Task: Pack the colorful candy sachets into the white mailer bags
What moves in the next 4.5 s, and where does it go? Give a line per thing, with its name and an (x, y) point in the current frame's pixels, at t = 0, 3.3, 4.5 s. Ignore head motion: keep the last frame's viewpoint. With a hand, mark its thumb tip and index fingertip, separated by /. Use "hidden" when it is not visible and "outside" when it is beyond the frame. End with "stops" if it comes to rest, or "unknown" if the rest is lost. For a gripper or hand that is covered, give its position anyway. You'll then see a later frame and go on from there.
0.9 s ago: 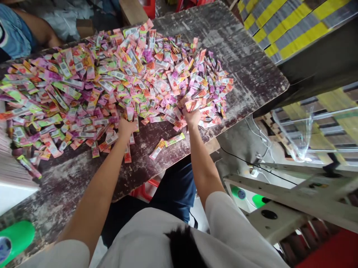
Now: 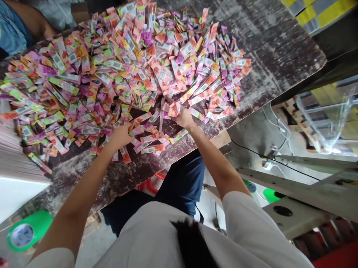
bunch of colorful candy sachets: hidden (151, 142) (136, 155)
left hand: (133, 136)/(132, 129) (97, 151)/(94, 147) (132, 164)/(127, 154)
right hand: (170, 115)/(173, 107) (156, 127)/(160, 123) (134, 168)/(138, 155)

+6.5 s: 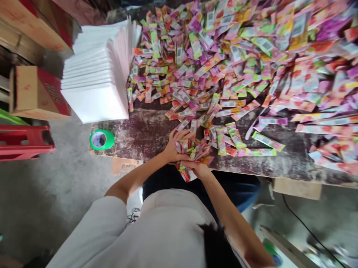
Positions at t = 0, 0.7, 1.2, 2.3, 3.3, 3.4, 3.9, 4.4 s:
bunch of colorful candy sachets: (195, 150) (202, 151) hidden (179, 140) (178, 136) (177, 135) (176, 140) (172, 142)
white mailer bag: (96, 103) (94, 104) (150, 132) (149, 126) (149, 126) (149, 136) (146, 128) (148, 124)
left hand: (195, 160)/(195, 134) (115, 110)/(109, 103) (164, 147)/(165, 145) (168, 148)/(170, 147) (165, 142)/(167, 142) (166, 144)/(167, 144) (171, 136)/(169, 136) (171, 130)/(171, 130)
right hand: (181, 161)/(182, 149) (187, 159)/(190, 151) unknown

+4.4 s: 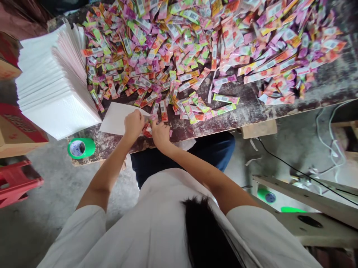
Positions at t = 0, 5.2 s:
bunch of colorful candy sachets: (148, 129) (155, 140)
white mailer bag: (120, 119) (135, 116)
left hand: (142, 117)/(143, 117) (153, 135)/(151, 134)
right hand: (157, 128)/(157, 121) (156, 142)/(152, 128)

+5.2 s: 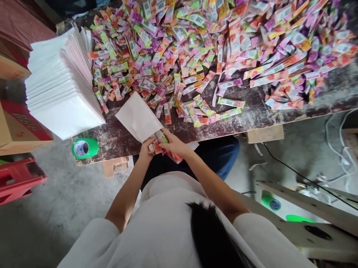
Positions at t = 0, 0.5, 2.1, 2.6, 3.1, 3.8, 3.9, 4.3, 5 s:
bunch of colorful candy sachets: (158, 142) (155, 145) (157, 149) (142, 125) (145, 141) (163, 150) (164, 147) hidden hidden
white mailer bag: (139, 118) (137, 118) (148, 124) (142, 125) (145, 143) (164, 163) (164, 144) (159, 133) (159, 134)
left hand: (156, 137)/(155, 136) (160, 140)/(156, 138) (144, 144)/(149, 145) (126, 132)/(123, 148) (133, 143)/(130, 165) (151, 142)/(153, 129) (152, 131)/(150, 129) (149, 132)/(146, 127) (145, 121)/(142, 117)
right hand: (159, 145)/(156, 130) (159, 149)/(153, 132) (168, 139)/(170, 140) (160, 103)/(163, 103) (156, 113)/(162, 113) (141, 126)/(144, 132) (148, 112)/(148, 108) (172, 143)/(177, 143) (175, 113)/(177, 109)

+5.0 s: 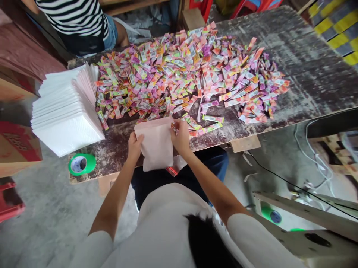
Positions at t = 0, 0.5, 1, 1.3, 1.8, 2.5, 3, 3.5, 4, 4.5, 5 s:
white mailer bag: (156, 144) (153, 141) (159, 142) (158, 155) (157, 158) (176, 145) outside hidden hidden hidden hidden
white adhesive backing strip: hidden (155, 109) (238, 151) (238, 151) hidden hidden hidden hidden hidden hidden hidden
left hand: (143, 133)/(140, 130) (143, 132)/(142, 127) (152, 138)/(151, 133) (150, 142)/(147, 142) (149, 146)/(146, 146) (136, 141)/(138, 139) (134, 145)/(135, 146) (145, 121)/(145, 119) (153, 126)/(150, 125) (144, 116)/(140, 116) (135, 130)/(135, 127)
right hand: (169, 126)/(170, 123) (164, 102)/(163, 108) (193, 148)/(196, 141) (165, 140)/(166, 139) (152, 160)/(145, 150) (176, 139)/(178, 135) outside (175, 120)/(176, 119) (170, 127)/(172, 124) (148, 107)/(150, 103) (163, 112)/(165, 109)

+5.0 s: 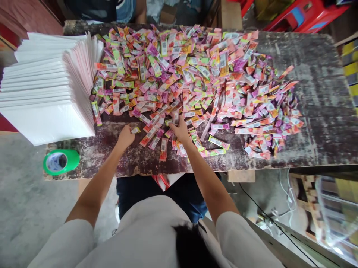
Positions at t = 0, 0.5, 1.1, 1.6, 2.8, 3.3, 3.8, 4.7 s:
handful of purple candy sachets: (135, 130) (140, 124) (140, 125) (134, 126) (133, 129) (131, 131) (128, 135) (128, 131)
handful of pink candy sachets: hidden hidden hidden hidden (178, 117) (167, 126) (160, 112) (154, 112)
left hand: (133, 134)/(133, 129) (142, 126)/(141, 121) (139, 128)/(140, 122) (137, 129)/(135, 124) (142, 130)/(141, 131) (140, 126)/(141, 131) (133, 136)/(128, 141) (135, 132)/(130, 132)
right hand: (169, 122)/(172, 118) (160, 140)/(157, 134) (157, 142)/(155, 133) (158, 141)/(158, 134) (172, 115)/(176, 114) (164, 118)/(161, 124) (155, 116)/(159, 115) (151, 115)/(154, 110)

